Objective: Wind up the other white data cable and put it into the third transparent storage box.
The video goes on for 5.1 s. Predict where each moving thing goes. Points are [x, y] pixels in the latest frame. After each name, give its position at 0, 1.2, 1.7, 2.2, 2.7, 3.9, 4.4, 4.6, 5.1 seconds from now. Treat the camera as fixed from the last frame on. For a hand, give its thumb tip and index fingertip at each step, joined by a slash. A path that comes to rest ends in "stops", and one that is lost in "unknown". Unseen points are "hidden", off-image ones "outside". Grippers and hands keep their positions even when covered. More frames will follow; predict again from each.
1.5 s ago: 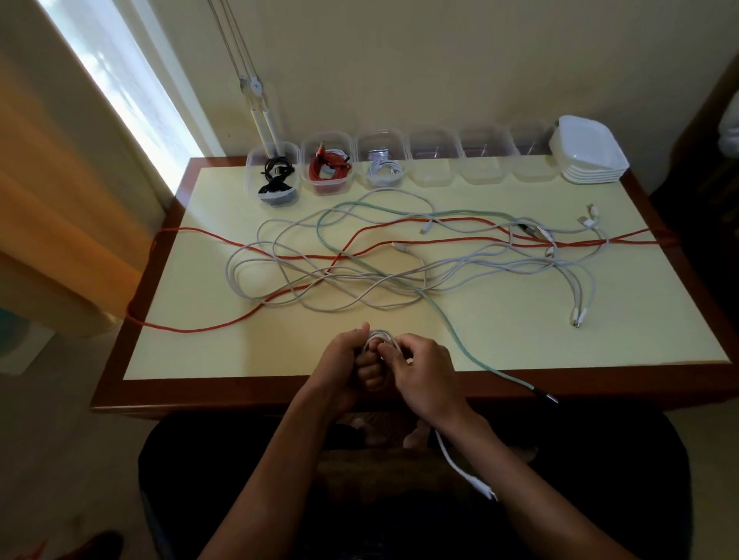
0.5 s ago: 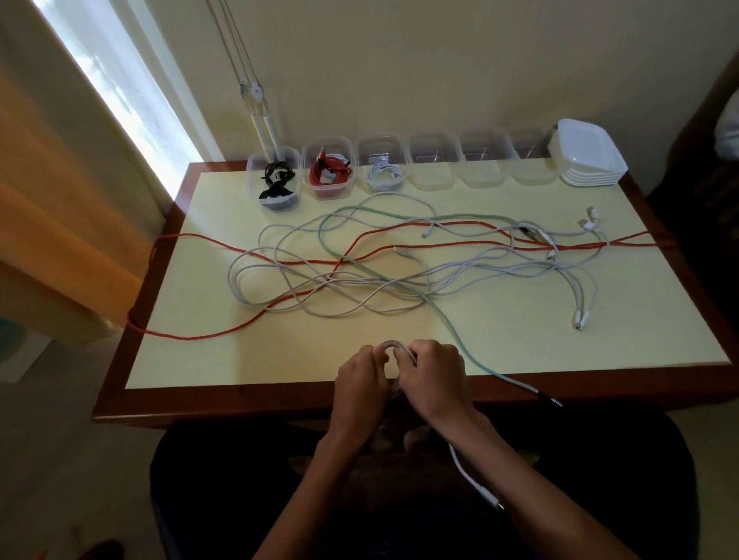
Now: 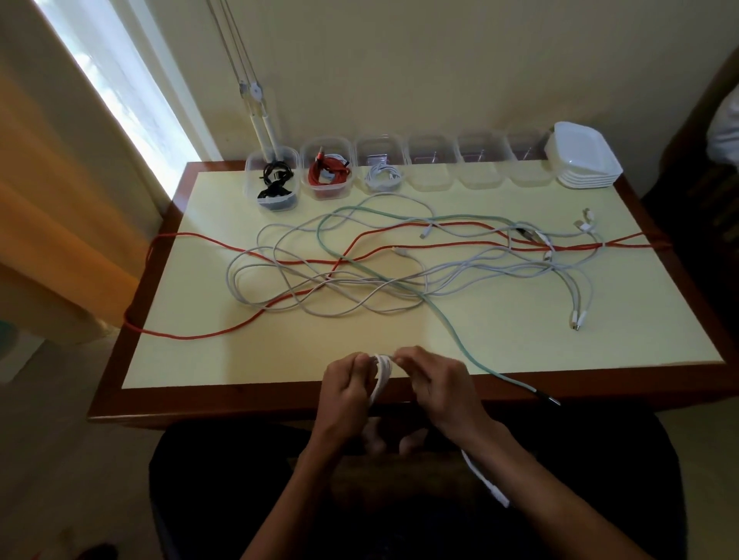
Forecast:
white data cable: [382, 372] [403, 380] [396, 377] [388, 379] [401, 373] [399, 383] [405, 388] [407, 386] [409, 377]
left hand: [366, 349]/[367, 382] [384, 351]/[386, 374] [376, 352]/[376, 364] [369, 351]/[371, 377] [389, 351]/[383, 361] [375, 362]/[377, 375] [389, 360]/[381, 374] [392, 354]/[387, 364] [401, 354]/[396, 352]
right hand: [397, 354]/[391, 351] [403, 363]/[403, 353] [405, 363]/[404, 386] [409, 368]/[416, 373] [411, 360]/[408, 348] [403, 386]/[405, 402] [417, 387]/[417, 395] [424, 388]/[414, 397] [422, 386]/[412, 399]

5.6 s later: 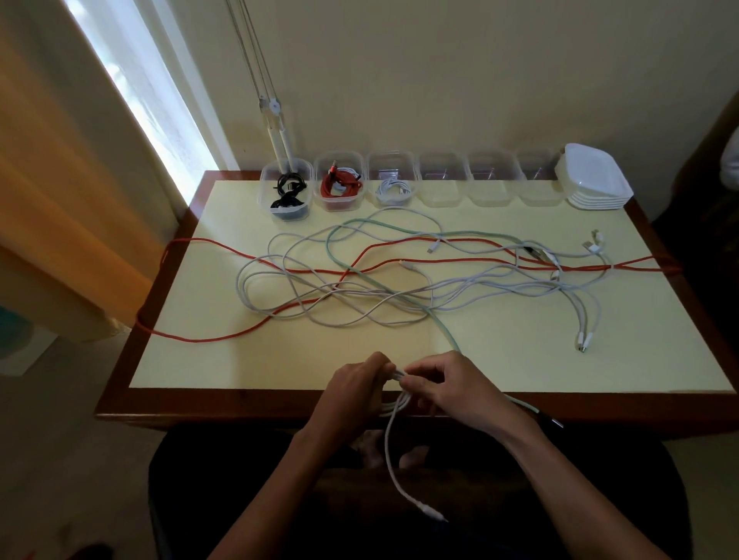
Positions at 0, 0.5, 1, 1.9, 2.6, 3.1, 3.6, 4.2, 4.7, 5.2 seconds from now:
white data cable: [400, 397] [410, 358] [382, 350] [378, 364] [378, 377] [379, 380] [376, 393] [386, 383] [389, 383] [401, 395]
left hand: [389, 367]/[385, 372] [392, 379]/[407, 395] [360, 361]/[376, 361] [367, 403]/[380, 393] [380, 399]/[389, 380] [363, 364]/[382, 358] [364, 365]/[364, 353] [388, 359]/[396, 361] [374, 350]/[386, 364] [388, 367]/[396, 393]
right hand: [401, 375]/[399, 378] [427, 353]/[423, 357] [406, 347]/[397, 348] [399, 357]/[390, 354] [397, 366]/[392, 376] [387, 382]/[395, 403] [380, 377]/[392, 380] [426, 331]/[413, 328] [406, 343]/[399, 338] [407, 350]/[416, 352]

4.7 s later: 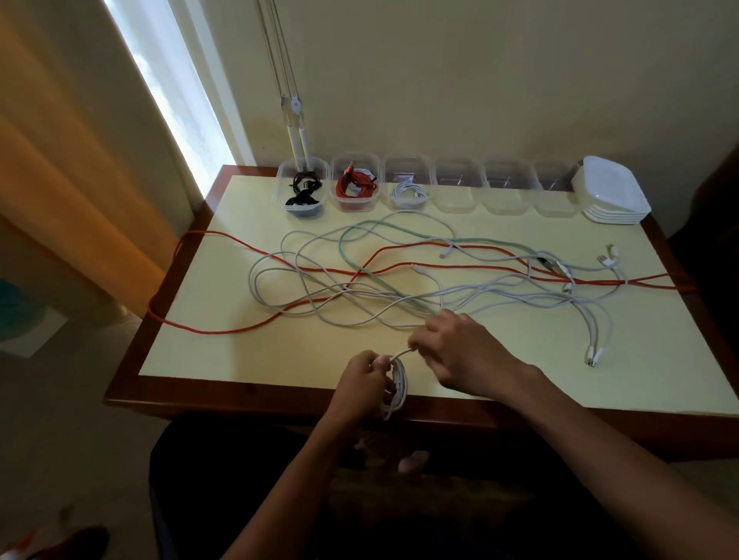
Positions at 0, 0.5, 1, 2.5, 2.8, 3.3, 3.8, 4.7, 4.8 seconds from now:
white data cable: [396, 386] [408, 399] [403, 393] [403, 400] [402, 396] [402, 398] [403, 396] [413, 366] [413, 366]
left hand: [383, 353]/[394, 367] [397, 370]/[403, 397] [392, 375]/[394, 397] [394, 372]/[405, 392] [394, 372]/[403, 376] [391, 371]/[397, 374] [395, 369]/[401, 372] [405, 393]/[392, 350] [395, 385]/[397, 359]
right hand: [415, 347]/[408, 342] [416, 354]/[425, 357] [417, 373]/[412, 378] [417, 382]/[405, 389] [413, 376]/[406, 392] [410, 383]/[404, 387] [414, 377]/[410, 384] [423, 366]/[414, 378] [422, 368]/[413, 380]

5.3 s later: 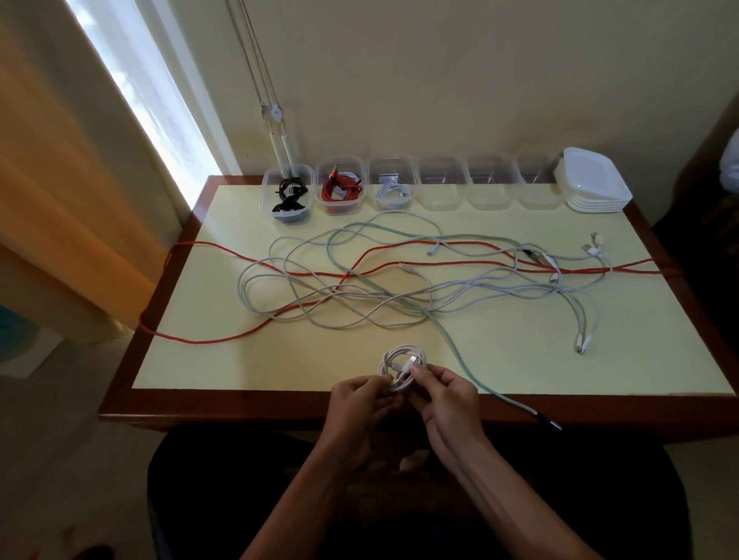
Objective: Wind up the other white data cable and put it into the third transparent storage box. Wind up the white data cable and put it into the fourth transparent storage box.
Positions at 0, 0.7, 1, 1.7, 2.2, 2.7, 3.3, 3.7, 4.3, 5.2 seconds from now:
white data cable: [402, 367] [395, 370] [398, 366] [428, 263] [399, 168] [387, 174] stops
white data cable: hidden hidden hidden hidden hidden hidden [328, 296] [308, 300] [322, 388] [338, 471]
left hand: [389, 379]/[400, 384] [378, 369]/[390, 373] [373, 359]/[392, 368] [363, 266]/[370, 267] [363, 265]/[356, 259] [362, 269]/[356, 260] [328, 269]/[332, 261] [305, 292]/[291, 281] [315, 353]/[331, 349] [392, 359]/[399, 372]
right hand: [410, 368]/[408, 366] [399, 372]/[401, 372] [406, 363]/[402, 368] [443, 265]/[442, 256] [410, 168]/[415, 156] [403, 176]/[403, 167] [417, 276]/[411, 279] [387, 341]/[382, 341] [419, 313]/[408, 303] [421, 363]/[409, 373]

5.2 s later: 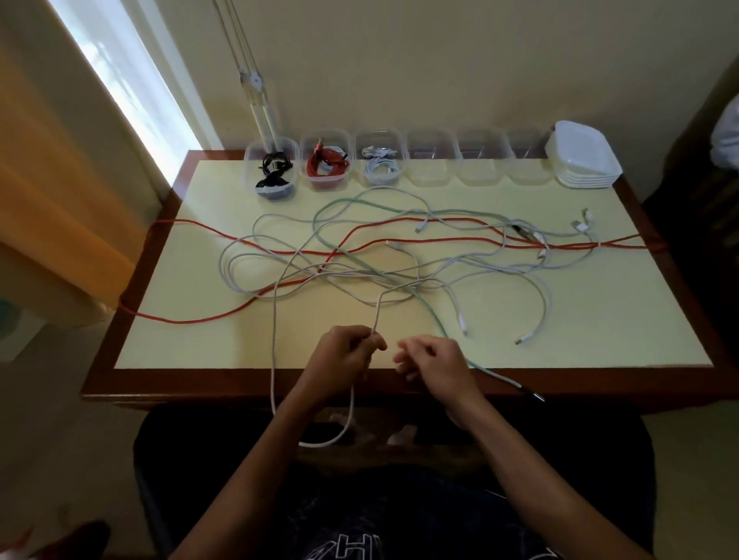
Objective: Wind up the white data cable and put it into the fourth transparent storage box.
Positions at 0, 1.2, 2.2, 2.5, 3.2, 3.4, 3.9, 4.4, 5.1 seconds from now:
white data cable: [323, 445] [327, 413] [345, 405] [352, 384] [359, 310] [323, 303] [349, 301] [365, 304] [322, 309]
left hand: [378, 336]/[385, 348] [363, 323]/[360, 345] [289, 287]/[301, 281] [351, 331]/[368, 343] [341, 274]/[331, 290] [281, 261]/[274, 259] [356, 308]/[362, 322] [358, 298]/[358, 314] [298, 258]/[309, 280]
right hand: [407, 339]/[395, 349] [412, 297]/[409, 314] [381, 333]/[382, 353] [379, 285]/[381, 312] [377, 293]/[379, 316] [366, 310]/[370, 332] [368, 281]/[374, 301] [368, 273]/[370, 293] [335, 320]/[331, 296]

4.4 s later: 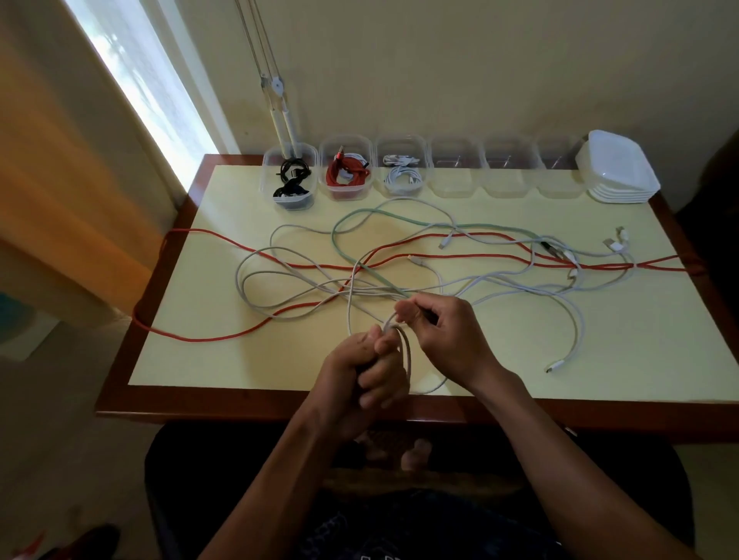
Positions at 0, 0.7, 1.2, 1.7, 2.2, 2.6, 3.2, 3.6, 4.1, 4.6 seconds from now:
white data cable: [393, 334] [345, 335] [376, 340] [341, 318] [325, 315] [371, 345] [383, 342] [372, 335] [305, 303] [388, 352]
left hand: [387, 330]/[388, 349] [321, 281]/[333, 304] [361, 311]/[369, 364] [301, 286]/[326, 294] [340, 323]/[352, 317] [363, 315]/[394, 369] [378, 322]/[391, 355] [366, 316]/[375, 341] [321, 304]/[333, 308] [389, 339]/[395, 380]
right hand: [396, 300]/[397, 320] [360, 348]/[355, 321] [383, 308]/[386, 303] [364, 355]/[374, 361] [364, 368]/[361, 383] [376, 323]/[386, 356] [395, 308]/[404, 346] [403, 319]/[404, 352] [385, 345]/[382, 347] [399, 319]/[398, 318]

